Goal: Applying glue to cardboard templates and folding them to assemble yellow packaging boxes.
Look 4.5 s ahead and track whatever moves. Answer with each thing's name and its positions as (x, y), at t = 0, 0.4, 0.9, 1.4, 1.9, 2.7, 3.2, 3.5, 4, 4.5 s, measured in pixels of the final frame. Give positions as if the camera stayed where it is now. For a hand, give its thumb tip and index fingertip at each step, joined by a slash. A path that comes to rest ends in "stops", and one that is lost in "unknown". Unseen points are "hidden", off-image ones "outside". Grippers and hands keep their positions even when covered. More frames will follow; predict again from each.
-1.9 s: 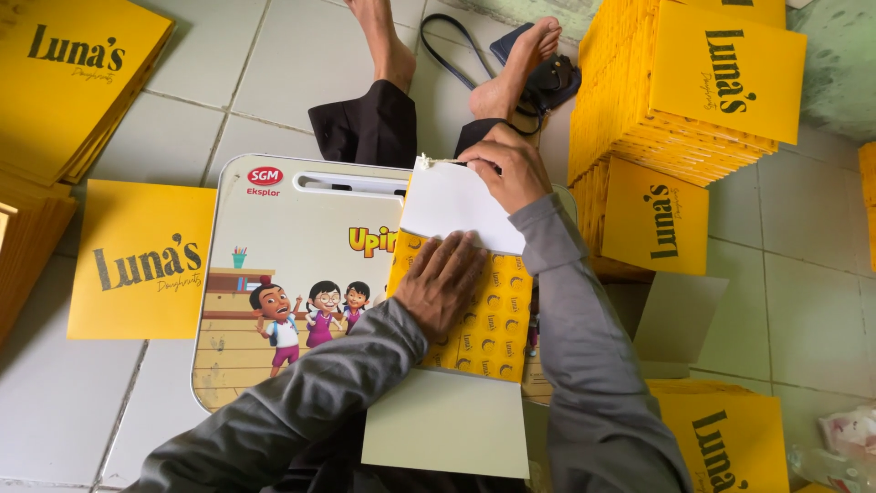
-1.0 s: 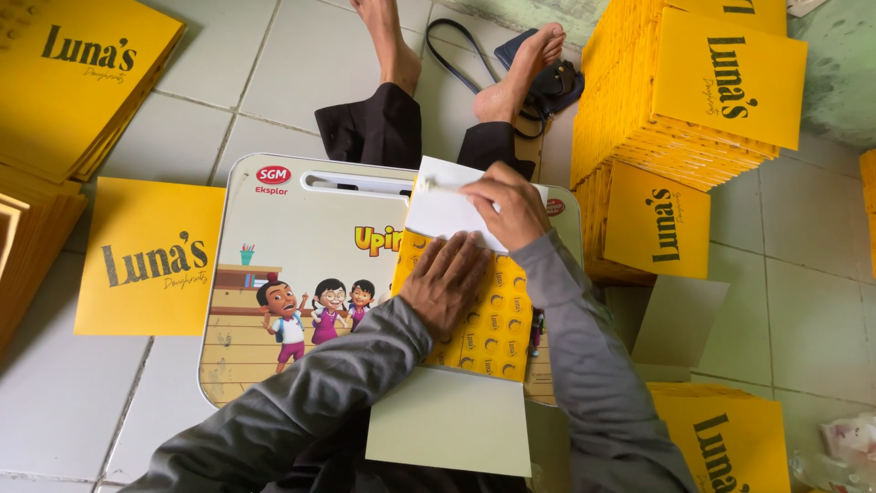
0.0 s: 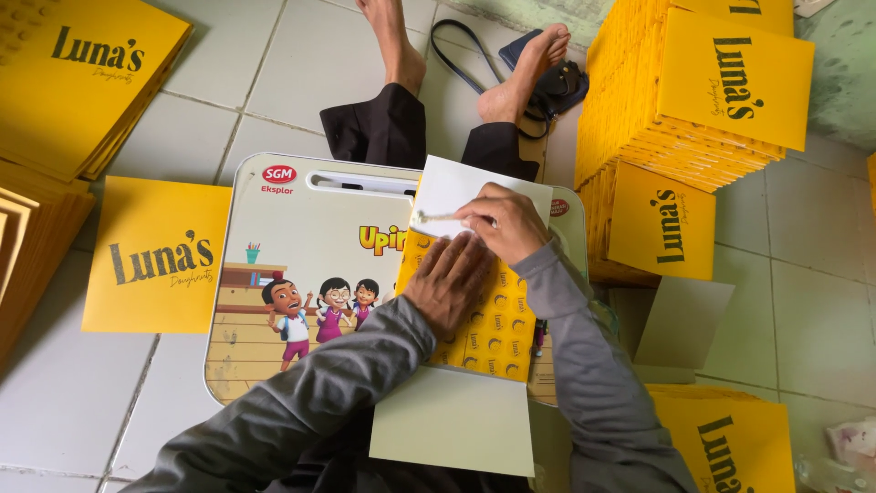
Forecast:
yellow Luna's cardboard box: (465, 310) (466, 311) (466, 309) (468, 318) (468, 297) (473, 294) (475, 290) (477, 291) (472, 287) (457, 264)
glue applicator stick: (439, 218) (439, 222) (509, 137) (545, 250) (551, 241) (594, 328) (578, 322) (576, 321) (578, 344) hidden
left hand: (476, 289)/(487, 259) (474, 290)/(487, 260) (483, 292)/(477, 279) (497, 301)/(509, 256) (499, 296)/(516, 259) (507, 322)/(521, 278) (505, 325)/(521, 277) (506, 326)/(523, 278) (503, 318)/(519, 272) (495, 318)/(507, 241)
right hand: (468, 214)/(457, 213) (468, 218)/(456, 217) (532, 156)/(530, 151) (544, 277)/(541, 277) (546, 265)/(537, 267) (599, 343)/(602, 336) (583, 331)/(582, 325) (583, 331)/(580, 325) (591, 351)/(586, 343) (634, 347)/(631, 336)

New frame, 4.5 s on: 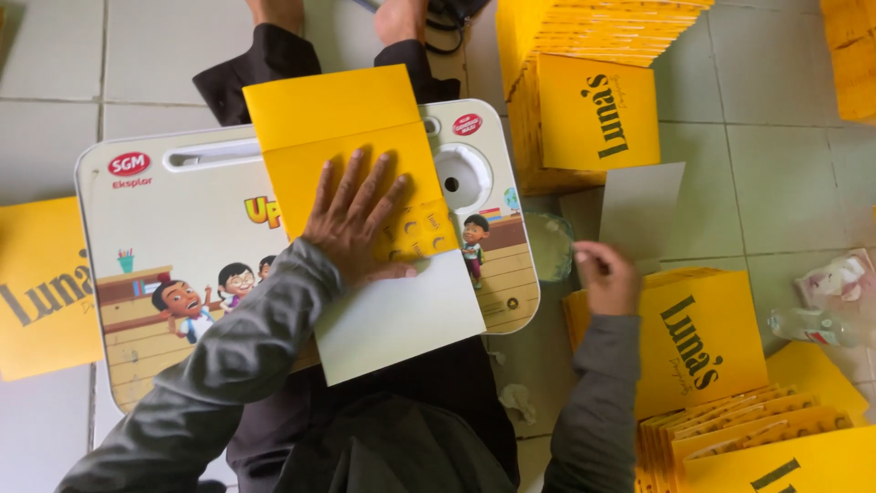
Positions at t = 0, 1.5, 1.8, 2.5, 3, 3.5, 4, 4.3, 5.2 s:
yellow Luna's cardboard box: (361, 219) (357, 220) (359, 220) (351, 209) (346, 186) stops
glue applicator stick: hidden (492, 310) (478, 268) (517, 320) (502, 261) (480, 285) (474, 305) (518, 247) (458, 310)
left hand: (418, 266)/(410, 179) (420, 273)/(407, 180) (422, 271)/(408, 179) (419, 254)/(396, 167) (428, 239)/(401, 152) stops
right hand: (580, 257)/(576, 246) (517, 305)/(508, 302) (501, 266)/(494, 263) (543, 316)/(535, 310) (527, 280)/(519, 270) (513, 301)/(499, 294) (504, 316)/(493, 308) (542, 268)/(532, 259) (489, 329)/(478, 320)

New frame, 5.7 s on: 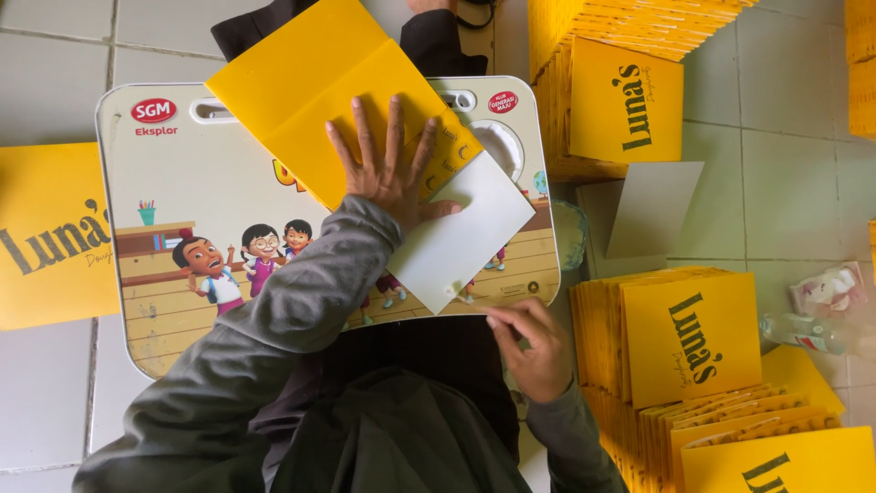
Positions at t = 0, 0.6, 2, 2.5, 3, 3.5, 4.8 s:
yellow Luna's cardboard box: (374, 152) (372, 153) (393, 143) (380, 146) (368, 151) stops
glue applicator stick: (469, 300) (466, 318) (551, 231) (519, 259) (466, 307) (457, 309) (458, 293)
right hand: (492, 318)/(483, 309) (494, 335)/(488, 323) (564, 244)/(560, 237) (563, 268)/(555, 256) (496, 317)/(489, 309) (488, 319)/(482, 310) (493, 291)/(485, 284)

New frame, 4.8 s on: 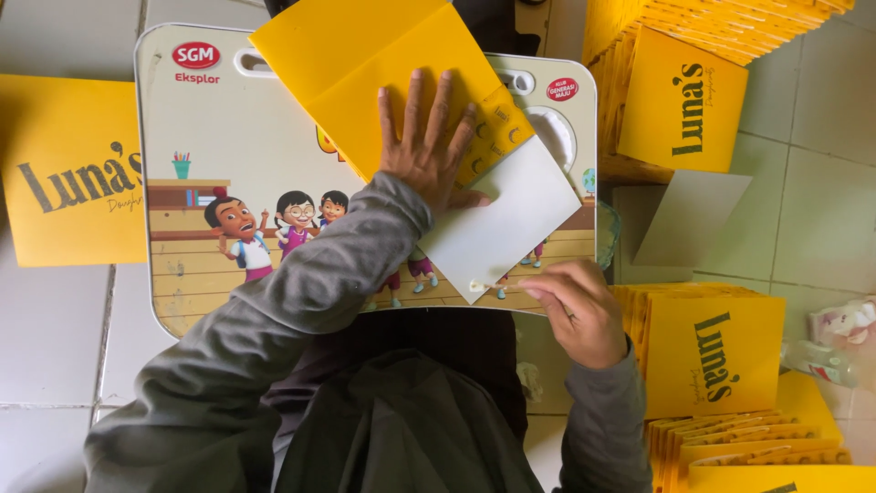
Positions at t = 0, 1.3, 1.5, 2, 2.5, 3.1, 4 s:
yellow Luna's cardboard box: (418, 130) (422, 129) (422, 128) (424, 129) (423, 128) (452, 199) (457, 155)
glue applicator stick: (497, 286) (470, 252) (478, 254) (474, 262) (461, 240) (526, 410) (617, 261)
left hand: (492, 211)/(477, 106) (498, 207)/(480, 113) (496, 207)/(478, 111) (486, 204)/(479, 111) (486, 204)/(476, 112) (496, 244)/(498, 183) (479, 226)/(508, 194)
right hand: (534, 289)/(526, 281) (500, 246)/(492, 243) (503, 246)/(497, 243) (510, 252)/(494, 256) (495, 233)/(487, 233) (536, 399)/(530, 402) (604, 272)/(633, 264)

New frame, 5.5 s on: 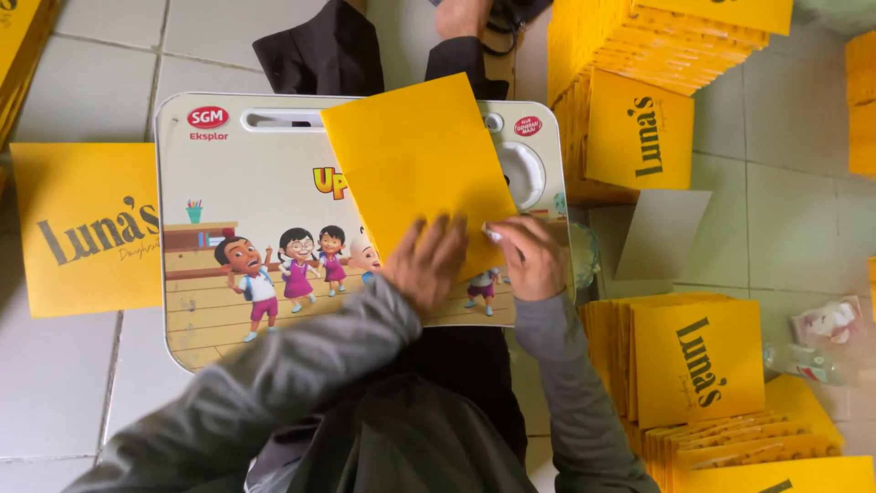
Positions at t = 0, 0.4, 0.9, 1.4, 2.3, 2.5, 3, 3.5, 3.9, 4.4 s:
crumpled white tissue: (493, 234) (447, 191) (385, 234) (364, 250) (446, 191) (499, 196) (464, 181) (491, 176) (571, 401) hidden
left hand: (463, 255)/(472, 236) (473, 321)/(467, 258) (460, 306)/(464, 267) (480, 320)/(466, 278) (475, 317)/(466, 265) (475, 319)/(466, 263) (476, 318)/(467, 265) (474, 317)/(466, 268) (468, 286)/(468, 243) (409, 220)/(355, 163)
right hand: (500, 234)/(491, 227) (462, 188)/(448, 182) (391, 229)/(380, 232) (372, 242)/(370, 250) (454, 183)/(445, 187) (514, 197)/(498, 194) (481, 176)/(464, 174) (504, 174)/(491, 169) (580, 388)/(574, 389) (491, 222)/(525, 168)

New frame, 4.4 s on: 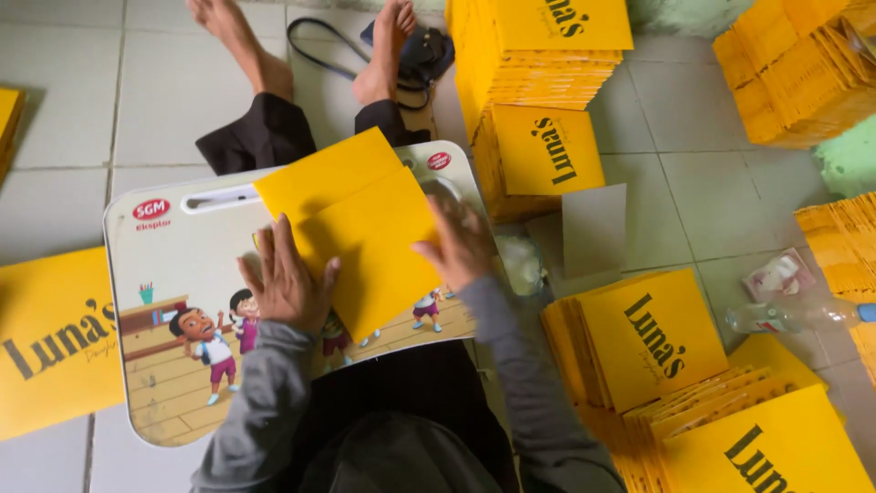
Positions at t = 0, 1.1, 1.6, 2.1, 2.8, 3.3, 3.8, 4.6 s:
yellow Luna's cardboard box: (356, 233) (658, 94) (541, 159) (536, 152) (548, 143) stops
yellow Luna's cardboard box: (654, 337) (654, 337) (654, 337) (654, 337) (654, 337) (645, 329) (739, 279) (357, 213)
left hand: (340, 260)/(282, 221) (580, 142)/(570, 80) (489, 190)/(534, 174) (507, 154)/(472, 150) (558, 178)/(551, 145) (592, 297)/(581, 293) (615, 249)/(592, 218) (326, 234)/(317, 197)
right hand: (414, 246)/(430, 195) (654, 133)/(678, 120) (583, 173)/(592, 178) (539, 171)/(577, 184) (590, 230)/(635, 224) (575, 336)/(627, 327) (725, 366)/(788, 367) (464, 227)/(470, 177)

